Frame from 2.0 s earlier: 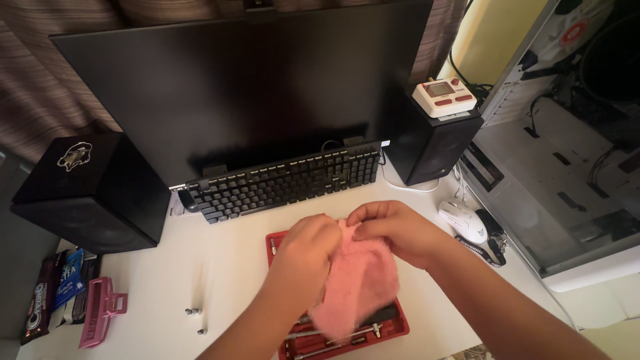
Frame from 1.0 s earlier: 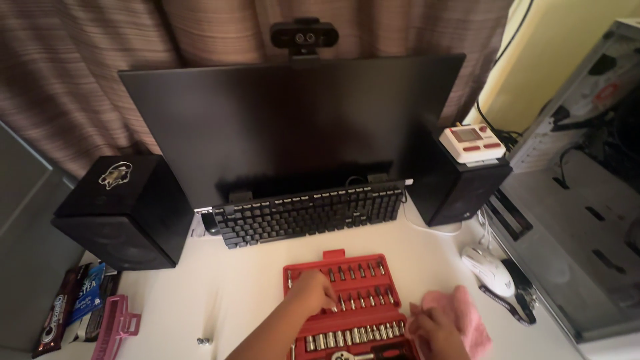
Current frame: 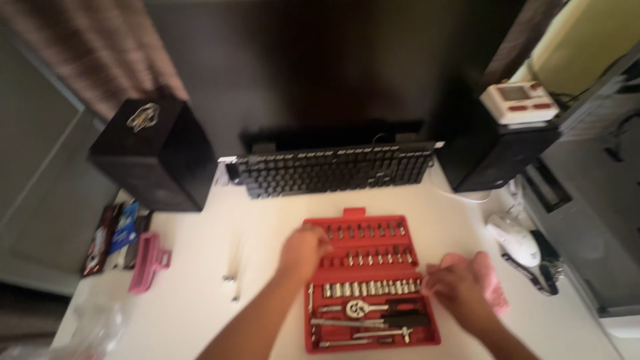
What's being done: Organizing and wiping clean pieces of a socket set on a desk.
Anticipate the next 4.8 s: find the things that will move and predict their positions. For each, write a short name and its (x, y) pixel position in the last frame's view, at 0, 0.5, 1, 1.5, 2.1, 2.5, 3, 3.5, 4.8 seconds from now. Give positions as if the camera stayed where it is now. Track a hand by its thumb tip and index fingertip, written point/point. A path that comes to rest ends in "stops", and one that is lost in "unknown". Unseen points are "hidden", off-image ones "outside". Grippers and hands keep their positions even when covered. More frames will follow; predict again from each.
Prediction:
pink cloth: (478, 280) (446, 291) (428, 272) (381, 269) (395, 303) (382, 272) (399, 310) (402, 263) (476, 292)
chrome bit socket: hidden (292, 284) (332, 257) hidden hidden hidden hidden hidden (354, 257)
left hand: (329, 249)/(324, 242) (299, 294)/(298, 280) (328, 256)/(326, 250) (371, 240)/(386, 241) (375, 258)/(394, 235) (374, 243)/(372, 235) (378, 250)/(374, 245) (377, 249)/(374, 248) (346, 264)/(346, 251)
right hand: (436, 292)/(429, 284) (415, 269)/(414, 253) (420, 255)/(416, 243) (406, 274)/(385, 259) (409, 250)/(392, 239) (404, 268)/(393, 246) (412, 253)/(400, 243) (420, 256)/(401, 233) (434, 318)/(430, 301)

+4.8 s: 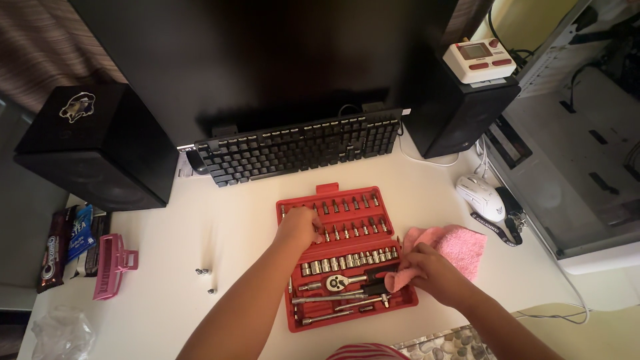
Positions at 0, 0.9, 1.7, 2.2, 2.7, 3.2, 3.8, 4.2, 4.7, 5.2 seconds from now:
pink cloth: (445, 253) (442, 254) (389, 238) (358, 258) (354, 280) (352, 289) (389, 230) (439, 253) (442, 251) (446, 250)
chrome bit socket: (212, 291) (212, 291) (328, 233) hidden hidden hidden (311, 231) (303, 244) (308, 240) (314, 241)
left hand: (320, 243)/(319, 229) (269, 282)/(266, 276) (312, 236)/(313, 224) (340, 233)/(329, 229) (333, 224)/(319, 226) (342, 224)/(331, 234) (310, 215)/(305, 216) (303, 227)/(306, 233) (307, 245)/(311, 233) (311, 243)/(310, 234)
right hand: (408, 283)/(403, 267) (405, 268)/(400, 259) (411, 226)/(391, 200) (377, 244)/(360, 221) (366, 242)/(358, 225) (370, 220)/(364, 209) (417, 202)/(401, 181) (405, 278)/(400, 268) (411, 279)/(403, 265) (412, 281)/(405, 266)

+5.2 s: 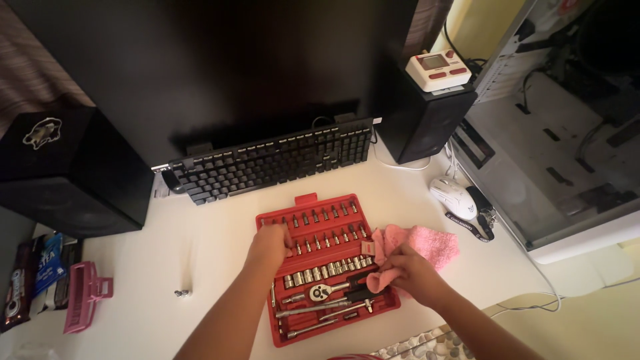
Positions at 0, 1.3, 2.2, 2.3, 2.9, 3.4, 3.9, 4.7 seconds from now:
pink cloth: (416, 250) (423, 254) (423, 254) (423, 254) (395, 260) (401, 269) (393, 265) (375, 266)
chrome bit socket: (178, 293) hidden (307, 255) (315, 251) (364, 234) hidden hidden hidden
left hand: (288, 255)/(287, 246) (179, 302)/(183, 293) (304, 263)/(302, 253) (315, 258)/(313, 247) (356, 232)/(359, 231) (371, 240)/(375, 235) (351, 238)/(355, 238) (348, 240)/(350, 234)
right hand: (389, 283)/(382, 269) (330, 261)/(329, 233) (353, 274)/(348, 242) (369, 276)/(366, 244) (390, 234)/(385, 221) (390, 246)/(391, 234) (375, 246)/(377, 230) (374, 237)/(364, 230)

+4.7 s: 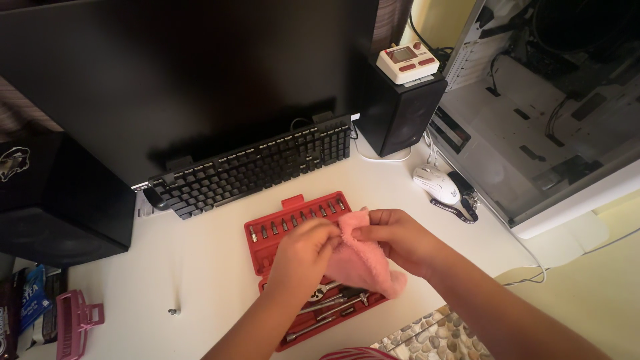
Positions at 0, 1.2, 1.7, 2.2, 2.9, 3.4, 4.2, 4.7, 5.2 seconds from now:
pink cloth: (360, 260) (408, 234) (403, 238) (397, 253) (343, 248) (324, 260) (322, 285) (323, 278) (322, 275)
chrome bit socket: (174, 311) (174, 311) (174, 311) (223, 285) (305, 242) hidden hidden (293, 241) (270, 256)
left hand: (332, 238)/(334, 232) (265, 255)/(265, 250) (261, 259)/(263, 253) (179, 315)/(165, 301) (287, 243)/(294, 235) (287, 243)/(293, 235) (285, 261)/(294, 245) (282, 246)/(290, 241) (284, 248)/(287, 235)
right hand: (357, 233)/(347, 227) (378, 266)/(368, 257) (369, 265)/(352, 235) (371, 264)/(360, 245) (333, 239)/(328, 220) (312, 240)/(315, 228) (316, 243)/(313, 233) (315, 253)/(306, 248) (319, 240)/(320, 228)

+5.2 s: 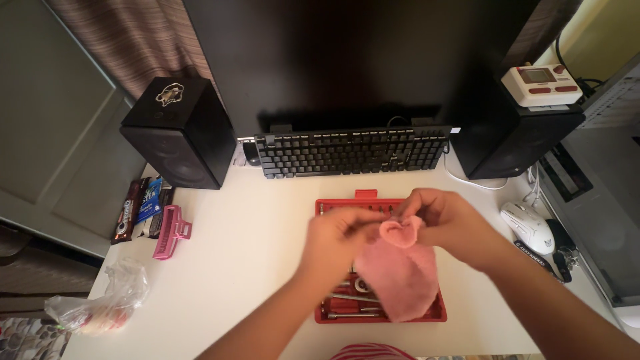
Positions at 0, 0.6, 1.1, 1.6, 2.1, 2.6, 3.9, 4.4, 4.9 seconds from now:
pink cloth: (398, 268) (485, 263) (489, 270) (486, 270) (488, 269) (497, 274) (506, 278) stops
red socket set case: (376, 260) (376, 260) (376, 260) (376, 260) (376, 260) (376, 260) (374, 261) (328, 262) (293, 265)
chrome bit socket: (342, 236) (318, 243) (320, 242) (247, 247) stops
left hand: (372, 230)/(379, 218) (321, 237)/(323, 234) (320, 240)/(322, 231) (321, 242)/(315, 238) (320, 244)/(317, 240) (407, 272)/(404, 262) (424, 272)/(424, 262) (378, 271)/(378, 263) (344, 270)/(341, 267)
right hand: (406, 234)/(410, 223) (459, 280)/(446, 270) (449, 302)/(445, 290) (447, 301)/(443, 287) (450, 300)/(445, 289) (459, 307)/(454, 294) (446, 274)/(440, 273) (389, 277)/(386, 269) (355, 279)/(354, 268)

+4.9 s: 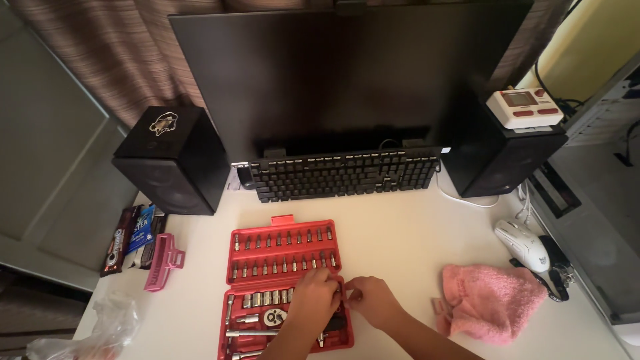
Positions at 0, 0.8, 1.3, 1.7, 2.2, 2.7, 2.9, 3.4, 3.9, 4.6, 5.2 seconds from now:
small chrome socket: (412, 288) (412, 288) (412, 288) (412, 288) (412, 288) (335, 291) (362, 263) (371, 259) stops
small chrome socket: (330, 291) (330, 291) (330, 291) (330, 291) (330, 291) (330, 291) (330, 291) (330, 291) (330, 291) (330, 289) (394, 251)
left hand: (337, 294)/(333, 291) (333, 351)/(306, 280) (335, 357)/(308, 282) outside/(310, 278) outside/(311, 278) outside/(311, 281) outside/(311, 282) outside/(310, 284) outside/(312, 286) (330, 357)/(312, 285) (310, 298)/(290, 244)
right hand: (349, 302)/(348, 291) (358, 252)/(356, 245) (361, 261)/(357, 254) (365, 267)/(364, 250) (346, 291)/(346, 286) (336, 295)/(342, 292) (358, 268)/(359, 265) (373, 265)/(374, 259) (332, 300)/(339, 294) (328, 296)/(339, 295) (392, 258)/(393, 252)

